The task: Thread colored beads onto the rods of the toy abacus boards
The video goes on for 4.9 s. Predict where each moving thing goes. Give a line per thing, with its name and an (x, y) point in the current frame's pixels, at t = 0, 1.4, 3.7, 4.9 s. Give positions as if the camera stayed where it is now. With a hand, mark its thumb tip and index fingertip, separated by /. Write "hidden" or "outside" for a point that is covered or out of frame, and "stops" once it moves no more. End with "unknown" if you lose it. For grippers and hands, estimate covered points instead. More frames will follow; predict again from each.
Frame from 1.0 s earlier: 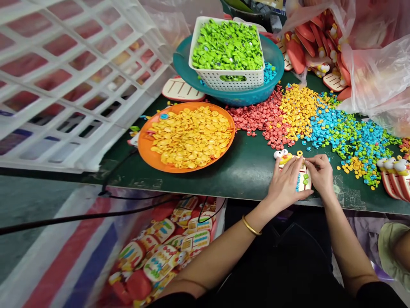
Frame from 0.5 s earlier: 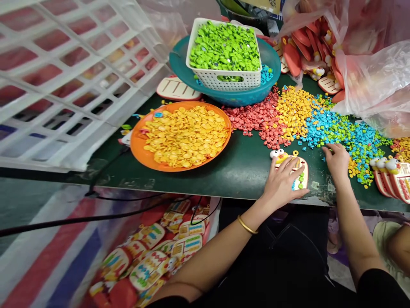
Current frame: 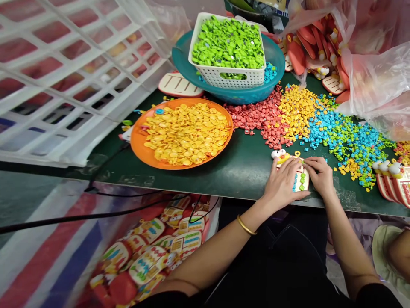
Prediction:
left hand: (310, 193)/(306, 164) (310, 189)/(310, 194) (250, 184)/(257, 178) (275, 193)/(271, 167)
right hand: (307, 165)/(303, 165) (312, 193)/(307, 191) unknown

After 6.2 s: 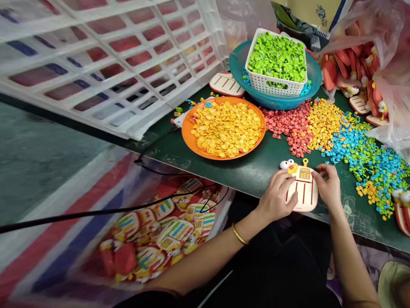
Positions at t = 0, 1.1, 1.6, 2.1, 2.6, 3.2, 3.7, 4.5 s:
left hand: (297, 194)/(299, 179) (297, 192)/(305, 180) (297, 189)/(298, 182) (299, 188)/(296, 184) (299, 190)/(304, 180) (299, 189)/(297, 183) (300, 194)/(318, 186) (301, 189)/(310, 178)
right hand: (316, 172)/(314, 173) (318, 169)/(317, 171) (315, 175)/(307, 171) (318, 179)/(312, 177) (304, 152)/(300, 152) (316, 182)/(308, 183) (313, 146)/(311, 142) (317, 168)/(316, 170)

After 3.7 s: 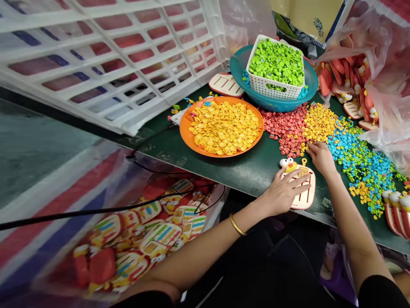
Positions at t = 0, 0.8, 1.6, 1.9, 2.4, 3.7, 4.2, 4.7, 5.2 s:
left hand: (295, 194)/(312, 186) (295, 188)/(304, 178) (294, 185)/(298, 177) (294, 188)/(305, 178) (297, 187)/(306, 178) (299, 189)/(299, 182) (299, 192)/(305, 179) (300, 192)/(301, 179) (302, 193)/(309, 180)
right hand: (308, 148)/(306, 144) (311, 169)/(311, 171) (310, 160)/(304, 159) (314, 158)/(314, 162) (313, 177)/(306, 175) (306, 178)/(299, 177) (310, 164)/(308, 164) (310, 179)/(301, 176) (316, 157)/(312, 159)

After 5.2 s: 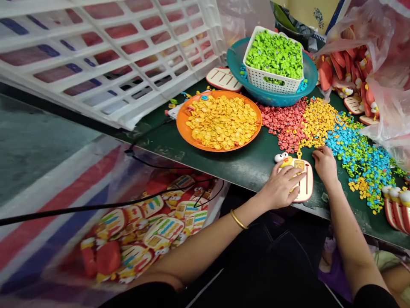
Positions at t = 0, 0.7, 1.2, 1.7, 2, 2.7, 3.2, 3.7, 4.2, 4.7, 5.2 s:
left hand: (300, 187)/(308, 175) (298, 184)/(301, 175) (297, 184)/(297, 177) (297, 186)/(301, 179) (297, 184)/(301, 177) (298, 185)/(309, 176) (304, 191)/(305, 179) (303, 189)/(310, 178) (307, 195)/(308, 177) (306, 193)/(304, 181) (312, 192)/(314, 180)
right hand: (315, 152)/(311, 154) (310, 161)/(305, 161) (316, 152)/(313, 152) (314, 166)/(308, 168) (314, 166)/(310, 168) (317, 166)/(314, 166) (314, 166)/(310, 163) (316, 168)/(312, 167) (325, 160)/(322, 159) (310, 175)/(304, 175) (340, 166)/(337, 167)

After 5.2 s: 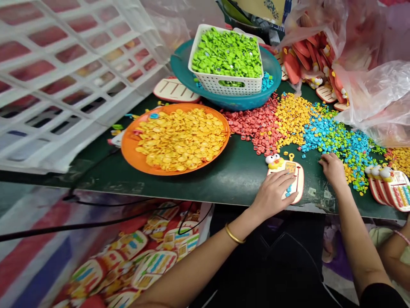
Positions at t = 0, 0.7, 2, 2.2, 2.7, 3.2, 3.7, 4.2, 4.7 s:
cream and red duck abacus board: (286, 180) (286, 180) (286, 180) (289, 179) (287, 179) (289, 179) (286, 179) (284, 178) (149, 240)
left hand: (298, 192)/(299, 179) (297, 191)/(298, 180) (300, 196)/(301, 177) (304, 202)/(303, 171) (303, 200)/(300, 166) (305, 198)/(304, 162) (306, 198)/(301, 173) (306, 193)/(303, 171) (316, 184)/(319, 184)
right hand: (323, 159)/(321, 160) (311, 165)/(308, 168) (302, 169)/(299, 170) (306, 174)/(302, 171) (301, 168)/(298, 167) (313, 162)/(309, 164) (301, 166)/(295, 163) (321, 174)/(316, 172) (324, 185)/(317, 184)

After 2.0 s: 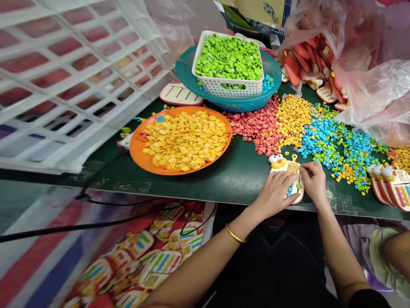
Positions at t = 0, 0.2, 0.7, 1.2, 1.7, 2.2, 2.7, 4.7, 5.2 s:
cream and red duck abacus board: (287, 180) (290, 179) (288, 179) (290, 179) (288, 179) (285, 178) (154, 243) stops
left hand: (300, 195)/(301, 176) (304, 201)/(303, 170) (304, 199)/(300, 165) (305, 197)/(304, 162) (307, 197)/(301, 173) (306, 193)/(304, 171) (315, 183)/(318, 182) unknown
right hand: (302, 168)/(299, 169) (306, 173)/(302, 171) (301, 167)/(298, 166) (313, 162)/(310, 164) (301, 165)/(295, 162) (321, 173)/(316, 171) (323, 184)/(317, 183) unknown

